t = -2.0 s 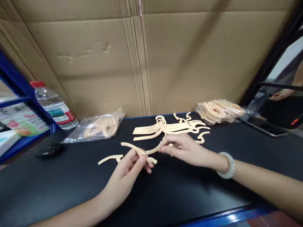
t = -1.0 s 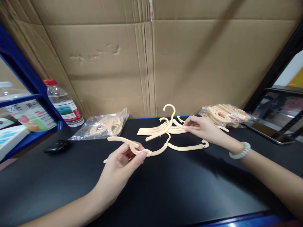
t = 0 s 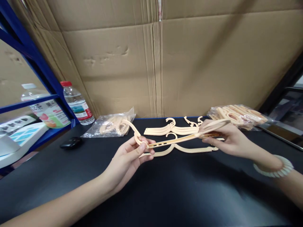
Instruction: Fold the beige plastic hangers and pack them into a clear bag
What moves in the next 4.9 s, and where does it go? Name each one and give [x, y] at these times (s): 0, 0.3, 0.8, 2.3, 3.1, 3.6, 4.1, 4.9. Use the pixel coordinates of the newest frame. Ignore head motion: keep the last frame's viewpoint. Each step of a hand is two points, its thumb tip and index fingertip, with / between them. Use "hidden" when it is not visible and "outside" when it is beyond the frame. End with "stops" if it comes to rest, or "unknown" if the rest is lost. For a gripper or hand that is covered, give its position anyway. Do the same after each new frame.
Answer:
beige plastic hanger: [198, 134] [197, 136] [189, 139] [177, 149] [178, 146] [179, 145] stops
beige hanger end piece: [136, 134] [138, 137] [134, 139] [124, 167] [133, 150] [131, 148] [135, 148] [136, 147]
left hand: [149, 143]/[148, 145] [150, 147]/[147, 149] [150, 151]/[141, 150] [165, 191]/[168, 160] [164, 179]/[165, 152] [156, 163]/[161, 149] [161, 171]/[164, 149] [159, 172]/[165, 147]
right hand: [203, 139]/[198, 136] [202, 140]/[197, 139] [201, 141]/[194, 141] [195, 157]/[196, 158] [198, 149]/[194, 150] [213, 138]/[210, 133] [210, 145]/[209, 144] [202, 134]/[195, 131]

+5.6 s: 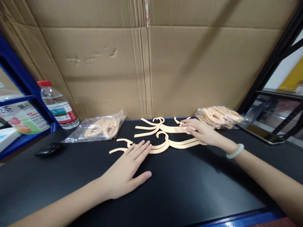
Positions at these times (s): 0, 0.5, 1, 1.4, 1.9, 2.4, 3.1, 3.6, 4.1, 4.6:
beige plastic hanger: [160, 128] [159, 129] [159, 129] [159, 129] [159, 129] [159, 129] [159, 129] [165, 114] [178, 124] [179, 128]
beige hanger end piece: hidden [188, 121] [188, 121] [188, 121] [188, 120] [140, 158] [130, 150] [120, 144] [119, 135] [119, 133]
left hand: [150, 172]/[153, 147] [149, 177]/[161, 171] [149, 178]/[161, 172] [148, 178]/[160, 172] [149, 179]/[160, 173] [154, 160]/[154, 162] [146, 154]/[141, 161] [137, 148]/[134, 148] [130, 140]/[130, 144] [130, 139]/[130, 143]
right hand: [186, 129]/[180, 127] [198, 123]/[194, 123] [195, 125]/[193, 127] [193, 122]/[190, 123] [189, 121]/[187, 123] [153, 164]/[151, 163] [178, 133]/[177, 134] [186, 124]/[182, 120] [192, 131]/[187, 130] [190, 133]/[186, 131]

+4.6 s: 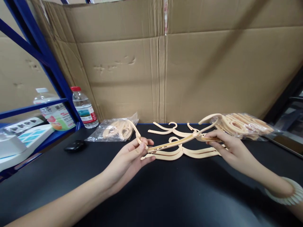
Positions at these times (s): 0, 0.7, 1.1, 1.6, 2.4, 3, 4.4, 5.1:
beige plastic hanger: [197, 134] [196, 137] [191, 138] [183, 136] [184, 129] [178, 153] [183, 156] [183, 156]
beige hanger end piece: [138, 135] [144, 139] [142, 140] [137, 142] [138, 143] [131, 161] [135, 158] [135, 158]
beige hanger end piece: hidden hidden hidden hidden hidden [196, 130] [196, 130] [195, 119]
left hand: [148, 142]/[148, 146] [152, 151]/[149, 155] [153, 155]/[147, 157] [150, 153]/[142, 152] [170, 200]/[178, 198] [168, 200]/[178, 181] [168, 198]/[179, 186] [165, 196]/[180, 185]
right hand: [209, 141]/[204, 138] [211, 141]/[205, 140] [211, 144]/[204, 143] [212, 147]/[201, 143] [208, 146]/[202, 147] [206, 160]/[203, 163] [204, 131]/[205, 132] [191, 119]/[194, 122]

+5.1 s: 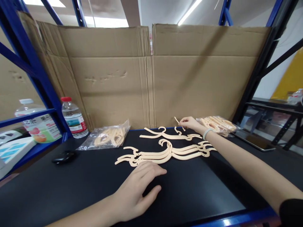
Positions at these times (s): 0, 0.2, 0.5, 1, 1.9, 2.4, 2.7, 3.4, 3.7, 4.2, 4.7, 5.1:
beige plastic hanger: [162, 134] [162, 134] [162, 134] [163, 136] [183, 131] [183, 137] [181, 137] [172, 135] [174, 131] [175, 161] [172, 157] [170, 153]
beige hanger end piece: [180, 124] [174, 127] [157, 150] [140, 150] [128, 140] [132, 142] [133, 143] [122, 148] [127, 145] [129, 170] [130, 165] [131, 160]
left hand: [156, 187]/[167, 175] [154, 170]/[158, 166] [161, 168]/[160, 164] [151, 157]/[147, 160] [138, 144]/[137, 150] [140, 146]/[141, 151] [140, 149]/[140, 153] [139, 147]/[134, 153] [156, 174]/[153, 183] [160, 194]/[166, 183] [158, 195]/[167, 181] [157, 192]/[165, 178]
right hand: [177, 123]/[180, 126] [172, 129]/[174, 130] [155, 157]/[160, 155] [173, 139]/[174, 139] [187, 139]/[183, 139] [188, 140]/[183, 140] [188, 141]/[183, 140] [186, 145]/[179, 141] [183, 142]/[180, 140] [189, 162]/[188, 164] [190, 157]/[187, 159] [187, 154]/[185, 156]

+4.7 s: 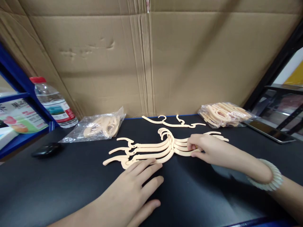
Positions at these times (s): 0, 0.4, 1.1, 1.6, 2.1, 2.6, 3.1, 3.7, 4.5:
beige plastic hanger: [173, 151] [171, 146] stops
beige hanger end piece: [123, 161] [125, 154] stops
beige hanger end piece: [180, 120] [180, 120] [180, 120] [180, 120] [180, 120] [180, 120] [180, 120] [179, 120] [171, 120]
left hand: [155, 201]/[167, 182] [155, 196]/[164, 177] [154, 193]/[163, 178] [157, 194]/[166, 179] [177, 226]/[169, 198] outside unknown
right hand: [194, 151]/[192, 153] [191, 147]/[189, 149] [193, 146]/[189, 147] [193, 145]/[190, 149] [193, 143]/[191, 145] [191, 143]/[190, 147] [195, 125]/[195, 128] [177, 119]/[182, 121] [172, 123]/[171, 123]

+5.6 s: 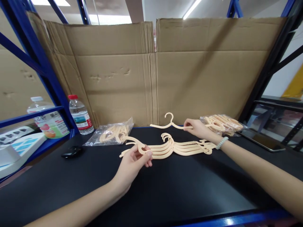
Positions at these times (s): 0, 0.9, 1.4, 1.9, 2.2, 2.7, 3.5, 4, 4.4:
beige plastic hanger: [170, 141] [170, 141] [170, 141] [170, 141] [170, 141] [170, 141] [170, 139] [165, 129] [165, 130]
beige plastic hanger: [171, 144] [171, 144] [171, 144] [171, 144] [171, 144] [171, 144] [170, 143] [166, 132] [166, 132]
beige plastic hanger: [172, 148] [172, 148] [172, 148] [172, 148] [172, 148] [172, 148] [172, 145] [168, 133] [167, 134]
beige plastic hanger: [173, 151] [173, 151] [173, 151] [173, 151] [173, 151] [173, 151] [172, 148] [168, 135] [169, 136]
beige plastic hanger: [171, 124] [189, 139] [184, 144] [176, 137] [178, 129] [173, 153] [172, 152] [168, 138] [169, 139]
beige hanger end piece: [135, 149] [135, 149] [135, 149] [135, 149] [135, 149] [135, 149] [134, 149] [137, 137] [137, 136]
beige hanger end piece: [133, 152] [133, 152] [133, 152] [133, 152] [133, 152] [133, 152] [133, 151] [135, 139] [136, 138]
beige hanger end piece: [136, 155] [136, 155] [136, 155] [136, 155] [136, 155] [136, 155] [133, 153] [135, 140] [136, 140]
beige hanger end piece: [139, 144] [137, 142] [139, 145] [131, 147] [131, 146] [135, 153] [133, 156] [136, 141] [136, 142]
left hand: [156, 152]/[151, 153] [146, 148]/[146, 151] [149, 153]/[144, 155] [147, 150]/[139, 154] [149, 152]/[144, 157] [155, 175]/[157, 177] [161, 178]/[159, 151] [164, 153]/[156, 138] [161, 154]/[156, 139]
right hand: [183, 129]/[184, 129] [196, 141]/[193, 140] [195, 143]/[192, 143] [194, 146]/[188, 144] [193, 144]/[189, 141] [190, 155]/[187, 157] [182, 157]/[182, 140] [175, 140]/[177, 130] [177, 141]/[177, 129]

